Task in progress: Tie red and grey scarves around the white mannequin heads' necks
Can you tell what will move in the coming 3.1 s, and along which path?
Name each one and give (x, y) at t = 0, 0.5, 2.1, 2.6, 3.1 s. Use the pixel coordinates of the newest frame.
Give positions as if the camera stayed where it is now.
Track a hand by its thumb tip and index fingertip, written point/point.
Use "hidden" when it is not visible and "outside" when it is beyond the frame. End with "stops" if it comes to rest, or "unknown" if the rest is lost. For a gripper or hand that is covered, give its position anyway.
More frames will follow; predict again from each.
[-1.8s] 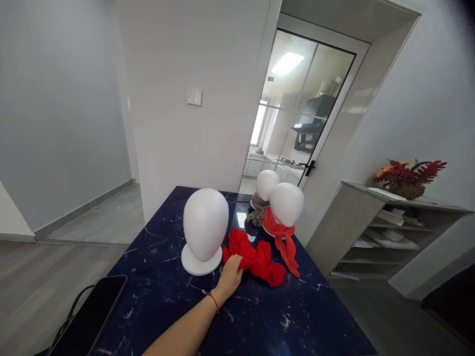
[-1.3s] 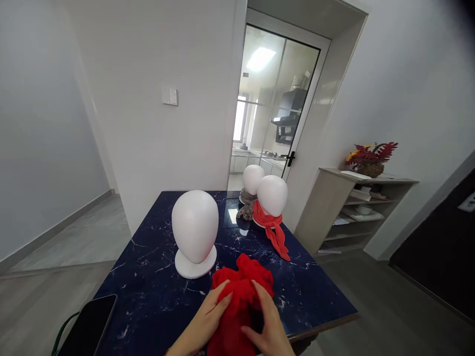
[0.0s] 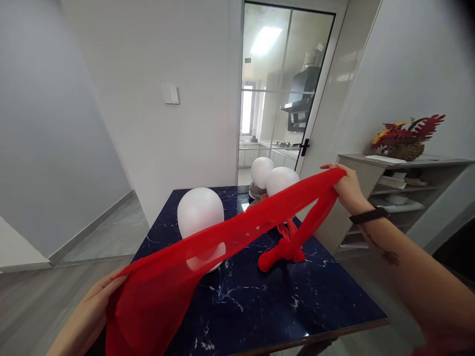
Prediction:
bright red scarf: (223, 240) (247, 302) (217, 242) (196, 179) (232, 254)
left hand: (132, 270)/(141, 266) (197, 333)/(197, 299) (138, 246)/(132, 251) (139, 203)/(140, 196) (194, 276)/(199, 266)

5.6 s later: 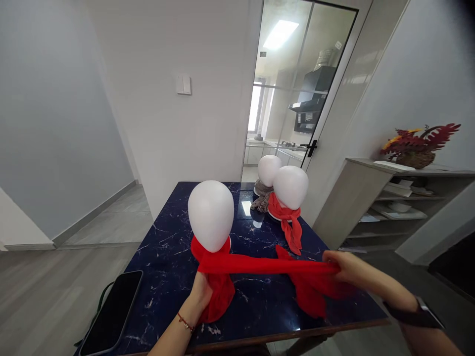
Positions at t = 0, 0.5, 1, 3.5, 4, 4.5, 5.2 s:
bright red scarf: (237, 265) (213, 230) (225, 263) (214, 277) (207, 259) (215, 262) (221, 266)
left hand: (215, 256)/(220, 248) (212, 252)/(222, 251) (211, 251)/(224, 246) (204, 259)/(216, 257) (208, 253)/(221, 250) (218, 257)/(223, 255) (220, 264)/(221, 258)
right hand: (332, 274)/(325, 266) (231, 169)/(223, 162) unknown

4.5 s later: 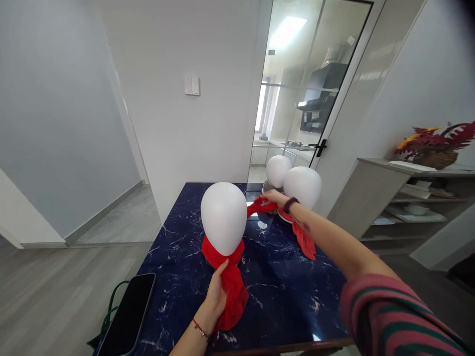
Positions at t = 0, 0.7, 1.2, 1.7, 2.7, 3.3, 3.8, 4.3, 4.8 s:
left hand: (231, 262)/(236, 259) (234, 270)/(234, 263) (211, 287)/(221, 282) (224, 290)/(226, 286) (224, 306)/(222, 298) (218, 294)/(211, 279) (218, 293)/(219, 280) unknown
right hand: (258, 191)/(260, 198) (251, 295)/(240, 294) (235, 285)/(232, 287) (235, 272)/(218, 282) (240, 277)/(238, 271) (241, 302)/(229, 290) (230, 301)/(222, 294) (234, 272)/(230, 276) (238, 262)/(236, 263)

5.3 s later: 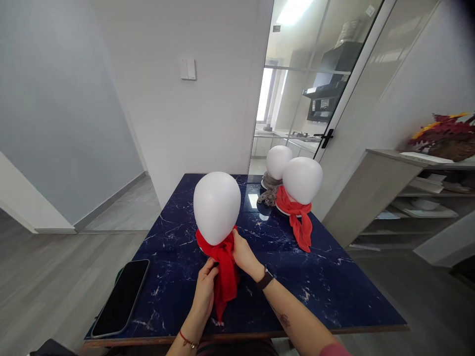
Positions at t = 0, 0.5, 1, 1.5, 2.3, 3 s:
bright red scarf: (221, 261) (224, 255) (219, 255) (215, 248) (220, 261) (220, 271)
left hand: (223, 266)/(224, 257) (226, 262)/(219, 257) (218, 268)/(215, 269) (183, 268)/(186, 268) (219, 260)/(215, 252) (202, 301)/(205, 298)
right hand: (228, 245)/(224, 235) (229, 265)/(236, 248) (236, 235)/(233, 235) (247, 227)/(245, 227) (222, 325)/(217, 297) (250, 240)/(246, 233)

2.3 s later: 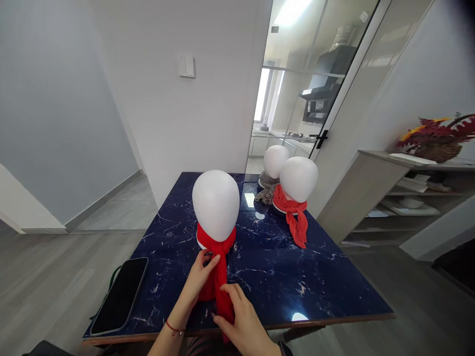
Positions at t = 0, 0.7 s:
bright red scarf: (219, 257) (219, 267)
left hand: (218, 256)/(214, 249) (202, 297)/(205, 294)
right hand: (222, 318)/(217, 292) (249, 237)/(244, 230)

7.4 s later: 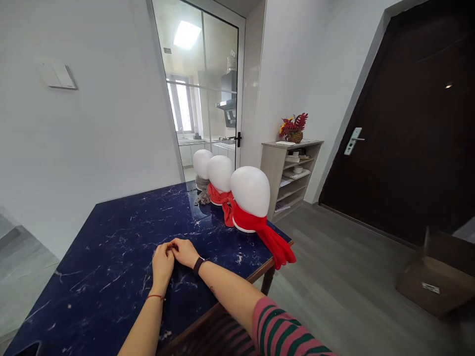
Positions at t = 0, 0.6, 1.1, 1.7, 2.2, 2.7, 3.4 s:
left hand: (169, 250)/(174, 246) (167, 284)/(172, 283) (170, 281)/(172, 276) (168, 278)/(169, 275) (173, 277)/(172, 276) (170, 279)/(170, 280) (172, 279)/(170, 281)
right hand: (171, 248)/(168, 247) (167, 281)/(170, 278) (171, 277)/(170, 275) (166, 282)/(168, 277) (169, 276)/(169, 276) (167, 279)/(169, 276) (165, 280)/(169, 277)

